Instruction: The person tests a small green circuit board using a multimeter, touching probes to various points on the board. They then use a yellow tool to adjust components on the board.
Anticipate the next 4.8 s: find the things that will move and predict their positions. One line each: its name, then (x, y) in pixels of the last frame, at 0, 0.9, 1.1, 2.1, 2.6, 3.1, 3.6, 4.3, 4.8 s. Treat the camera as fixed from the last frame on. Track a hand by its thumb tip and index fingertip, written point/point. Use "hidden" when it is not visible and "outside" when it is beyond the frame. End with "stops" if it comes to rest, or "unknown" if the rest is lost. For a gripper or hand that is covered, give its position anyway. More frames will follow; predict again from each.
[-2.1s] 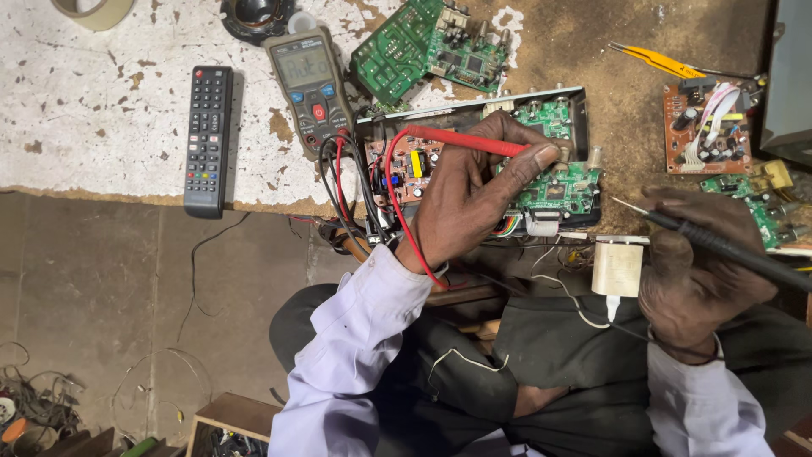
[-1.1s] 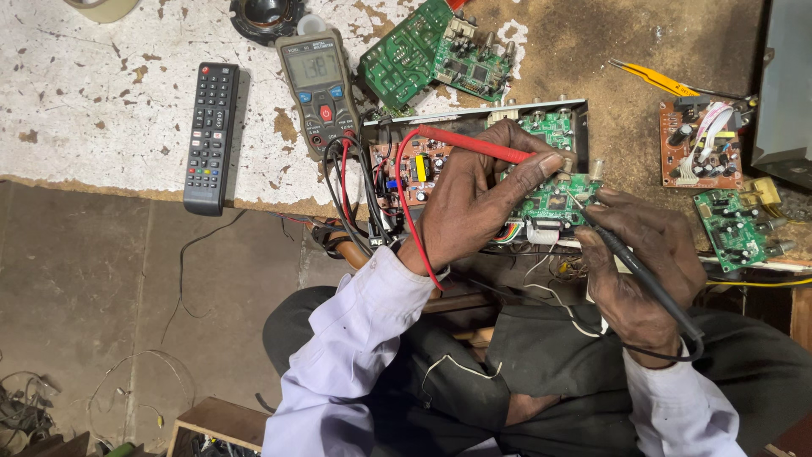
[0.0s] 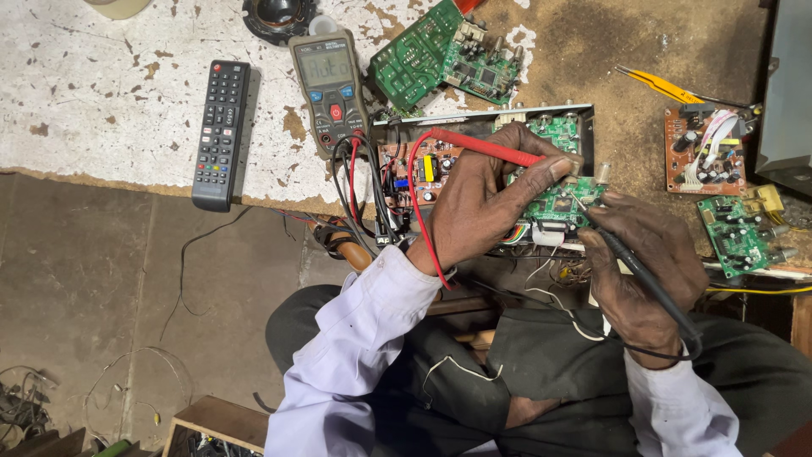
red multimeter probe: (497, 151) (508, 143) (508, 136) (501, 153) (501, 148) (508, 138) (506, 136) (508, 135) (494, 140)
black multimeter probe: (638, 269) (645, 262) (636, 243) (640, 266) (638, 261) (636, 239) (637, 235) (638, 232) (630, 250)
small green circuit board: (565, 202) (571, 197) (566, 192) (567, 196) (566, 196) (568, 189) (566, 188) (567, 186) (558, 184)
right hand: (581, 232)/(600, 214) (594, 223)/(608, 217) (599, 225)/(610, 213) (588, 223)/(606, 205) (587, 223)/(604, 206) (600, 228)/(609, 214) (594, 214)/(605, 203) (595, 219)/(607, 207) (584, 210)/(599, 200)

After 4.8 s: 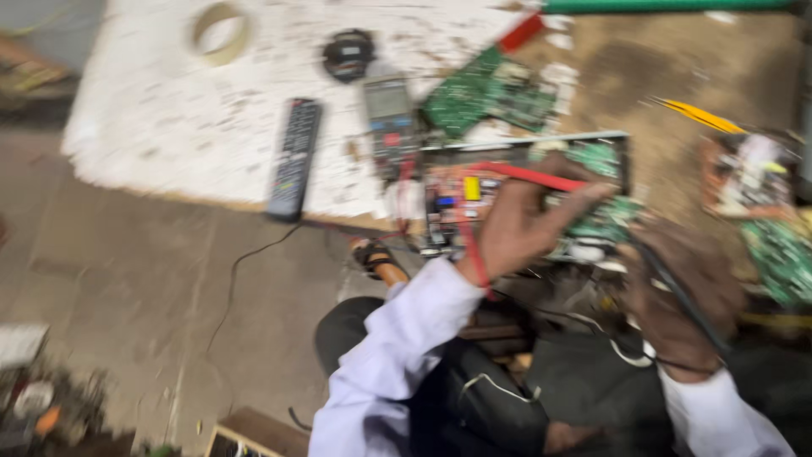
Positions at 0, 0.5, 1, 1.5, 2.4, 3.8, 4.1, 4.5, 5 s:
red multimeter probe: (543, 179) (550, 177) (549, 194) (547, 196) (560, 181) (546, 187) (546, 187) (561, 176) (556, 174)
black multimeter probe: (675, 287) (675, 273) (694, 302) (686, 305) (684, 279) (680, 292) (679, 292) (681, 271) (683, 268)
right hand: (628, 247)/(643, 238) (636, 251)/(645, 241) (635, 259)/(653, 246) (628, 264)/(649, 248) (641, 258)/(651, 248) (627, 249)/(641, 237) (627, 246)/(642, 236) (638, 245)/(647, 236) (639, 251)/(649, 237)

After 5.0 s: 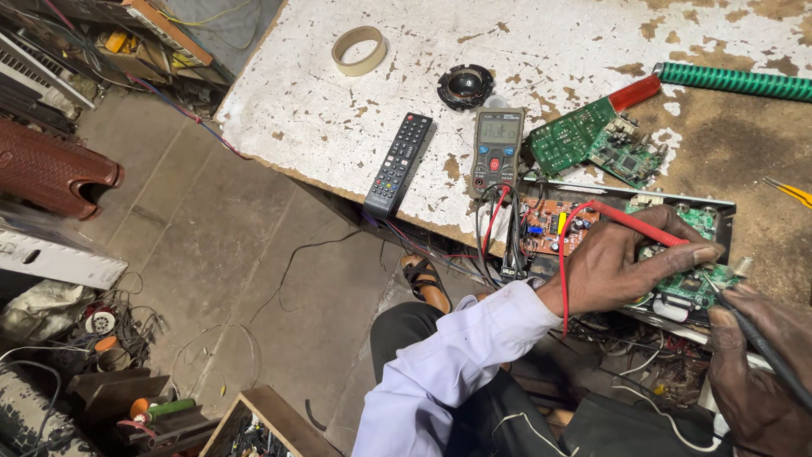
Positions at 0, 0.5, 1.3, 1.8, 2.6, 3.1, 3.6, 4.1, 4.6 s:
red multimeter probe: (643, 227) (643, 227) (643, 226) (645, 233) (629, 242) (628, 236) (637, 235) (627, 242) (627, 241)
black multimeter probe: (768, 350) (768, 351) (767, 350) (766, 355) (764, 376) (762, 370) (760, 358) (764, 380) (762, 380)
left hand: (701, 259)/(694, 256) (700, 260)/(698, 257) (701, 258)/(695, 257) (699, 258)/(700, 255) (681, 267)/(689, 262) (687, 263)/(693, 260) (689, 266)/(688, 261) (678, 267)/(681, 263) (681, 265)/(685, 263)
right hand: (719, 323)/(733, 311) (720, 323)/(734, 313) (716, 324)/(733, 313) (717, 316)/(729, 308) (703, 323)/(724, 310) (712, 322)/(727, 316) (712, 323)/(727, 314) (709, 322)/(732, 315) (700, 323)/(725, 310)

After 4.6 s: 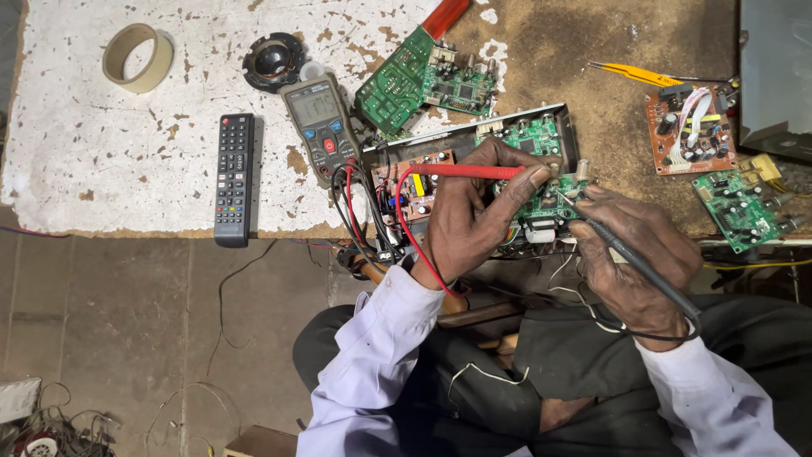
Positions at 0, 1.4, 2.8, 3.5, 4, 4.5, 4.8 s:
red multimeter probe: (482, 171) (491, 157) hidden hidden hidden hidden hidden
black multimeter probe: (636, 260) (633, 237) hidden hidden hidden hidden hidden
small green circuit board: (552, 202) hidden hidden (574, 201) (573, 198) (569, 201) (566, 202)
yellow tweezers: (638, 74) (638, 74) (624, 51) (761, 179) (707, 190) (674, 199) (669, 200)
left hand: (535, 178)/(542, 172) (544, 172)/(545, 164) (588, 278)/(581, 216) (556, 181)/(549, 151) (551, 175)/(546, 144) stops
right hand: (574, 225)/(589, 205) (582, 214)/(591, 196) (625, 51)/(622, 22) (735, 187)/(723, 164) (642, 198)/(667, 180) (615, 204)/(634, 189) (611, 203)/(631, 192)

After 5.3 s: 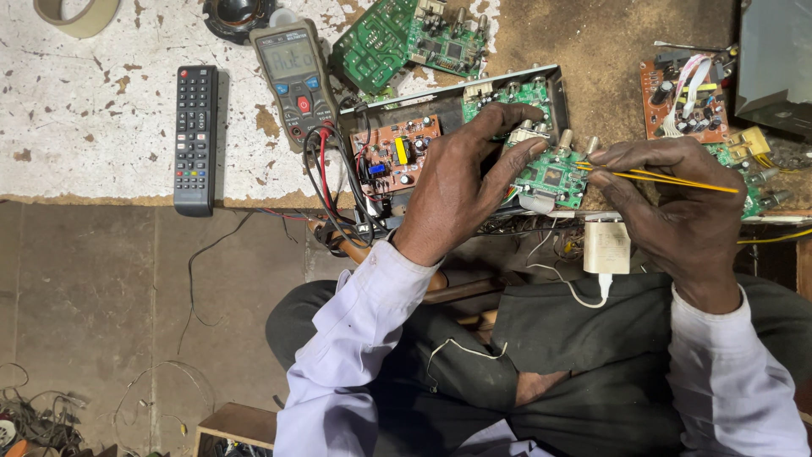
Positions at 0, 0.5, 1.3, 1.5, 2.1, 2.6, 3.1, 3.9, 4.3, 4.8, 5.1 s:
yellow tweezers: (660, 178) (657, 179) (659, 180) (659, 180) (659, 179) (658, 181) (656, 191) (658, 187) (654, 182) (652, 181) (682, 167)
right hand: (595, 178)/(619, 165) (596, 180)/(618, 167) (597, 178)/(619, 164) (594, 176)/(617, 167) (596, 177)/(617, 169) (597, 179)/(617, 170) (599, 183)/(620, 170) (593, 180)/(613, 171) (591, 180)/(609, 167) (586, 180)/(601, 163) (614, 176)/(619, 149)

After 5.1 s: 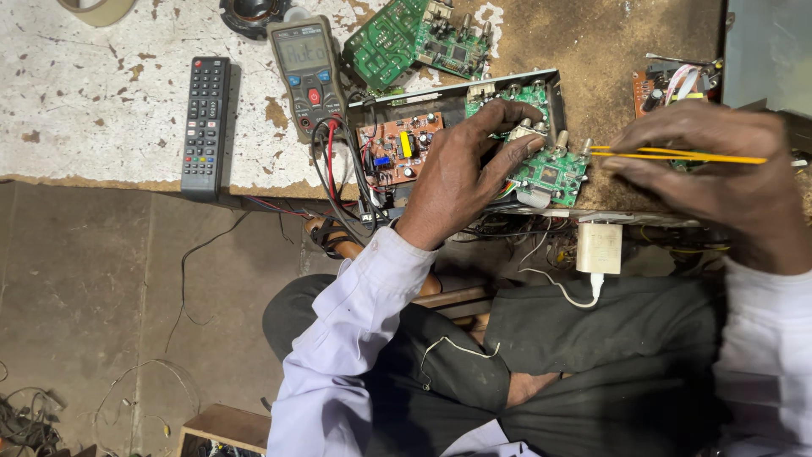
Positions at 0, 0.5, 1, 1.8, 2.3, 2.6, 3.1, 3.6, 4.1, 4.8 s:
yellow tweezers: (680, 155) (658, 164) (653, 164) (650, 164) (648, 166) (650, 163) (657, 158) stops
left hand: (534, 141)/(527, 112) (534, 139)/(527, 111) (535, 138)/(529, 108) (535, 138)/(528, 113) (535, 139)/(529, 112) (536, 135)/(531, 112) (541, 130)/(534, 106) stops
right hand: (613, 172)/(619, 147) (606, 186)/(599, 159) (601, 186)/(593, 160) (603, 186)/(594, 157) (596, 185)/(593, 157) (597, 185)/(597, 156) (607, 183)/(605, 155) stops

